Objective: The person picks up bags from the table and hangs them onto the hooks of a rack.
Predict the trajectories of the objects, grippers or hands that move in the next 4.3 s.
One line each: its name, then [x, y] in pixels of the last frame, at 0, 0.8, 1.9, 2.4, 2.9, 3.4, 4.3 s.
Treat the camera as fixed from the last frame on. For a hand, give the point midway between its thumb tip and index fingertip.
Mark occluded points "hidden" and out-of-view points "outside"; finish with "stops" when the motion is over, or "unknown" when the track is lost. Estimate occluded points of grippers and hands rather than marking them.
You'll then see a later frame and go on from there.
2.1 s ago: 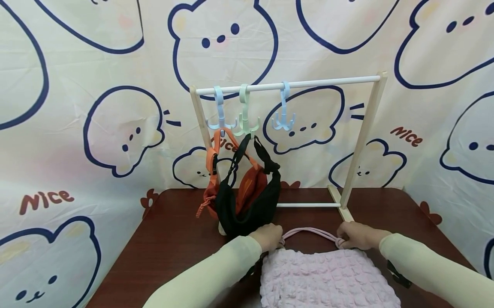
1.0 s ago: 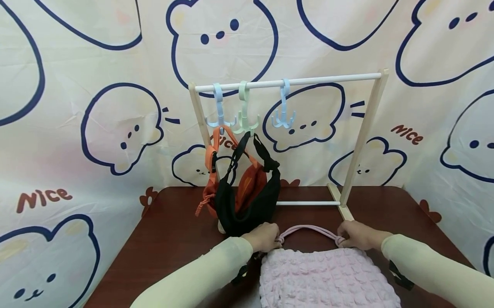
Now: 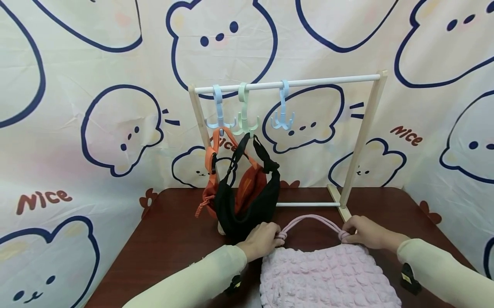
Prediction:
pink quilted handbag: [326, 278] [325, 275] [325, 274] [325, 273] [324, 270] stops
left hand: [276, 242] [276, 237] [277, 235] [278, 231] [277, 227] [276, 225] [278, 219]
right hand: [335, 240] [335, 235] [337, 231] [340, 228] [340, 226] [340, 223] [344, 219]

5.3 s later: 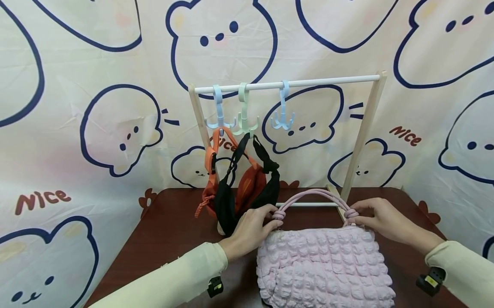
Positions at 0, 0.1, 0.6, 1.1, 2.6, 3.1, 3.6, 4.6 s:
pink quilted handbag: [323, 265] [322, 265] [323, 265] [323, 265] [320, 259] [319, 255] [315, 248] [310, 236]
left hand: [276, 218] [276, 218] [277, 217] [277, 217] [276, 210] [275, 208] [272, 204] [268, 198]
right hand: [343, 217] [343, 217] [344, 216] [344, 215] [345, 209] [344, 206] [340, 202] [340, 194]

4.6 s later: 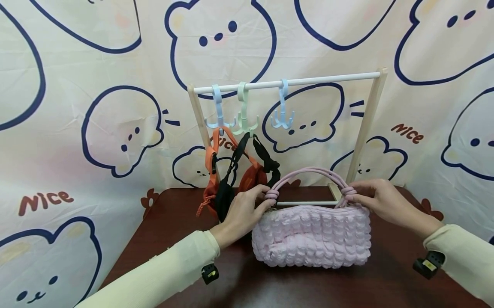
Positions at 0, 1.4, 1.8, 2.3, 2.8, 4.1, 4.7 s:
pink quilted handbag: [311, 235] [305, 224] [304, 220] [303, 219] [302, 215] [300, 205] [299, 203]
left hand: [269, 197] [262, 186] [261, 183] [262, 180] [261, 176] [260, 163] [259, 160]
right hand: [341, 193] [338, 186] [335, 184] [335, 180] [333, 175] [329, 163] [328, 161]

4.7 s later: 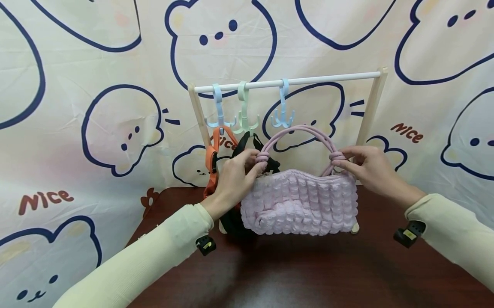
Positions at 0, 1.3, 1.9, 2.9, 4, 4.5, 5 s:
pink quilted handbag: [299, 203] [298, 198] [295, 196] [293, 195] stops
left hand: [259, 159] [257, 153] [255, 150] [255, 147] [257, 145] stops
right hand: [329, 161] [326, 154] [323, 152] [322, 152] [321, 148] stops

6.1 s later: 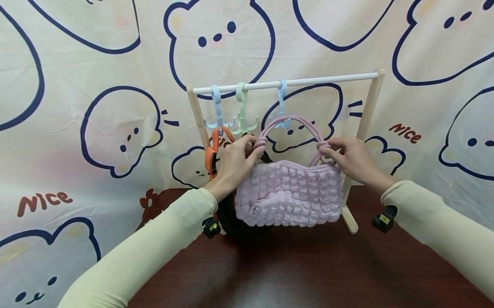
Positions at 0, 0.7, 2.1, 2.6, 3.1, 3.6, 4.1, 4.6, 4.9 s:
pink quilted handbag: [289, 195] [288, 197] [287, 204] [288, 205] [287, 206] [289, 206] stops
left hand: [259, 145] [258, 149] [257, 159] [259, 161] [263, 163] [266, 165] [268, 167] stops
right hand: [315, 149] [315, 153] [309, 162] [309, 165] [306, 166] stops

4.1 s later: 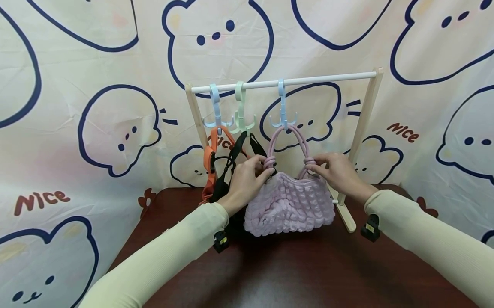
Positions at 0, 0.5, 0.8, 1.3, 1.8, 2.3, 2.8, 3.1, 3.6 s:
pink quilted handbag: [289, 204] [287, 202] [289, 201] [289, 200] [288, 199] [287, 197] [286, 197] stops

